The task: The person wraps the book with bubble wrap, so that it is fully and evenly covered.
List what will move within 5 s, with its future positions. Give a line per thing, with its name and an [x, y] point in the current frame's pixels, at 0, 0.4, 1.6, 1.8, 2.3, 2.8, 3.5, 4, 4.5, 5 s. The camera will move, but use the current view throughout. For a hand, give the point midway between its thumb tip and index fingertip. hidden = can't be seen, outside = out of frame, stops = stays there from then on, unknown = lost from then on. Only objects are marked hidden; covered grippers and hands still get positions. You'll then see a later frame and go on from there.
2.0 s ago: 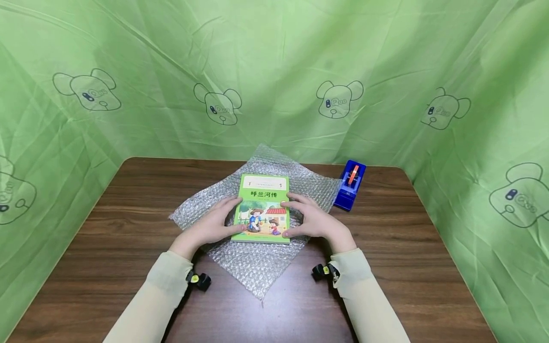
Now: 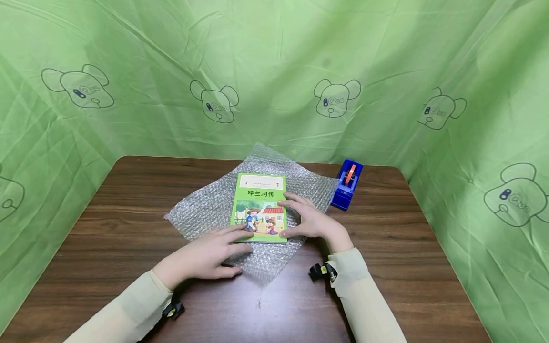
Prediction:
clear bubble wrap sheet: [255, 215] [255, 211] [257, 202] stops
left hand: [245, 262] [244, 255] [242, 224] [248, 216] [253, 220] [254, 222] [254, 222] [248, 208] [235, 162] [241, 161]

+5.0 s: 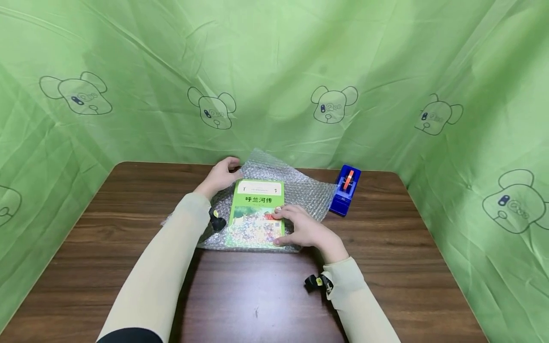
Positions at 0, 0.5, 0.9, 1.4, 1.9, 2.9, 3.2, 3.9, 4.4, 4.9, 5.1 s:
left hand: [239, 166] [244, 164] [252, 166] [255, 178] [253, 201] [253, 214] unknown
right hand: [272, 230] [272, 230] [272, 231] [272, 231] [273, 230] [271, 230] [272, 231] [316, 222] [328, 221] [323, 220] [320, 218]

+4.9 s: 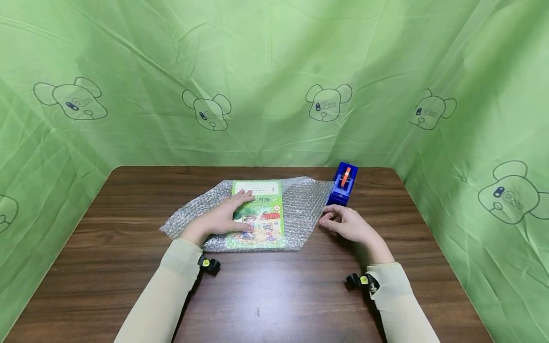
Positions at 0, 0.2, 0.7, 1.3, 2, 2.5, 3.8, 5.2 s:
right hand: [321, 218] [319, 216] [312, 214] [311, 208] [294, 199] [276, 199] [264, 211] [264, 206]

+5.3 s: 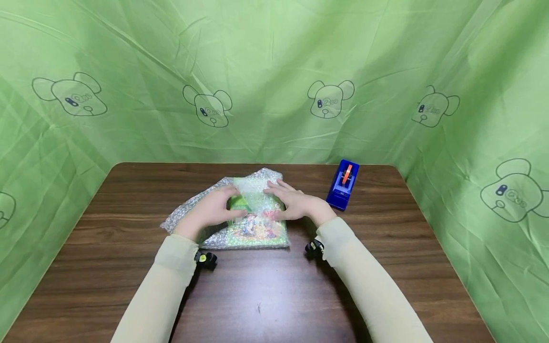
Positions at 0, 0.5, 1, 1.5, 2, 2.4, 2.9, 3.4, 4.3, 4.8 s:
left hand: [242, 202] [256, 204] [253, 203] unknown
right hand: [265, 204] [266, 204] [267, 208] [272, 227] [271, 228] [269, 220] stops

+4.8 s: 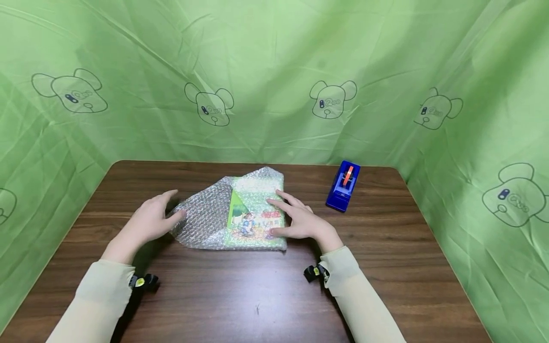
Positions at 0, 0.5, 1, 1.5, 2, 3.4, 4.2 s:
clear bubble wrap sheet: [238, 212] [236, 212] [235, 212] [237, 212] [238, 211] [256, 210] [258, 209]
left hand: [178, 201] [173, 208] [173, 210] [182, 211] [182, 207] [244, 194] [253, 201]

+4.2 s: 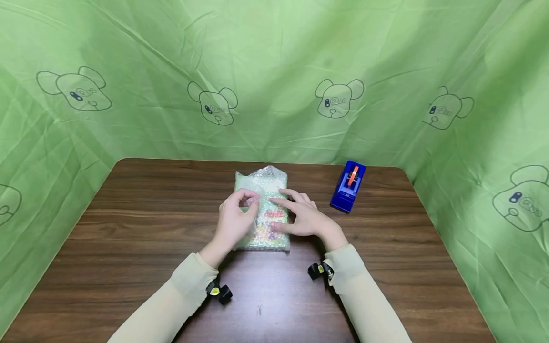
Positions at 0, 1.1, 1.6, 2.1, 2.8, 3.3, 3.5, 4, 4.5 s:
left hand: [256, 201] [261, 206] [268, 216] [266, 222] [250, 203] [252, 208] stops

